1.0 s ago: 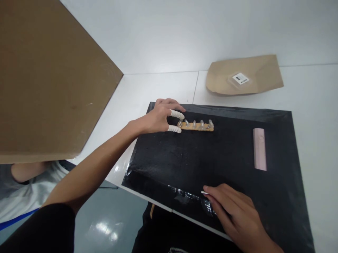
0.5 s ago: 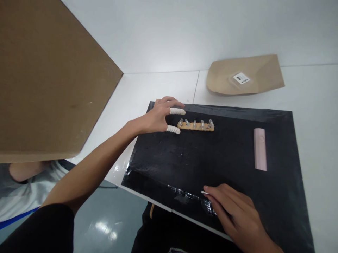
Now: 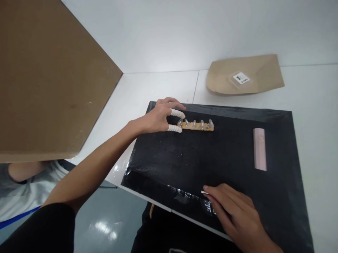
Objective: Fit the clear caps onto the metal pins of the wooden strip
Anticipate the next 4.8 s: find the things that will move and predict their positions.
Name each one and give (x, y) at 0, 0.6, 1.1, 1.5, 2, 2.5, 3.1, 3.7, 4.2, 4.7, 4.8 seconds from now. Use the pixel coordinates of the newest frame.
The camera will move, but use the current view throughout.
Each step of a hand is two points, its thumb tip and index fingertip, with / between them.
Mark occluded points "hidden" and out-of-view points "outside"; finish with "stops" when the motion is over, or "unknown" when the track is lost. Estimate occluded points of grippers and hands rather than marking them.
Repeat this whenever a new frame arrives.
left hand: (181, 131)/(184, 121) (178, 134)/(185, 118) (179, 130)/(182, 123) (181, 129)/(182, 123) (181, 127)/(182, 123) (181, 124)/(180, 124) (179, 125)/(178, 123) (179, 124)/(180, 124) (180, 122)/(179, 123) (179, 137)/(173, 123) (180, 138)/(177, 119)

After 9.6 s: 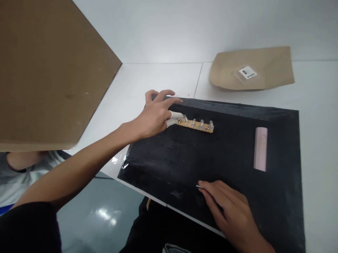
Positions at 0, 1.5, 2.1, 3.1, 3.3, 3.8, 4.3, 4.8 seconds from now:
left hand: (174, 122)/(183, 117) (179, 122)/(178, 124) (182, 125)/(183, 119) (181, 114)/(183, 111) (183, 116)/(185, 109) (180, 113)/(186, 104) (179, 116)/(182, 113) (179, 117)/(182, 115)

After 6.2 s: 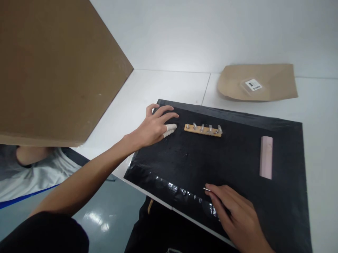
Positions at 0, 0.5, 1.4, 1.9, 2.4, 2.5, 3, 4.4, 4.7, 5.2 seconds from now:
small clear cap: (175, 130) (182, 137) (183, 138) (178, 136) (176, 134) (177, 134) (176, 134) (185, 121) (186, 121) (183, 128)
left hand: (168, 128)/(175, 129) (183, 144)/(177, 138) (183, 140)/(181, 138) (177, 140)/(177, 134) (166, 132)/(175, 130) (166, 131)/(175, 132) (170, 132)/(175, 132) (189, 126)/(186, 126) (188, 125)/(186, 126) (183, 131)/(182, 121)

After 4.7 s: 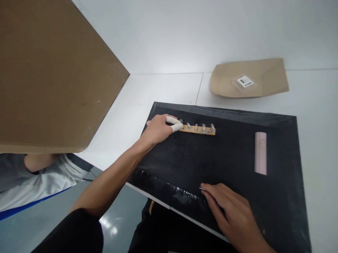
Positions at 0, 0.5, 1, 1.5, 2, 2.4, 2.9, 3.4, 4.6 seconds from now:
small clear cap: (181, 122) (178, 128) (178, 128) (177, 128) (174, 129) (176, 129) (176, 129) hidden (176, 131)
left hand: (183, 125)/(181, 127) (178, 131)/(177, 121) (177, 132)/(180, 123) (173, 128)/(172, 133) (168, 126)/(168, 129) (171, 125)/(174, 126) (172, 127)/(174, 124) (173, 126)/(171, 126) (175, 131)/(177, 131)

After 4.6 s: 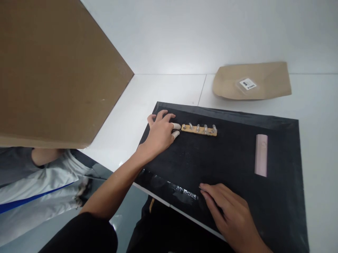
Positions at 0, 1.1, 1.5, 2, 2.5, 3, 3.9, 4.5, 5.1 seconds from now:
small clear cap: (178, 131) (175, 129) (175, 127) (186, 123) (186, 123) (183, 125) (183, 125) (184, 124) (187, 123)
left hand: (177, 130)/(178, 130) (173, 133)/(174, 129) (173, 126)/(173, 130) (186, 124)/(185, 127) (185, 124)/(183, 126) (180, 122)/(177, 119) (182, 131)/(180, 126) (181, 126)/(182, 126) (186, 119)/(185, 122)

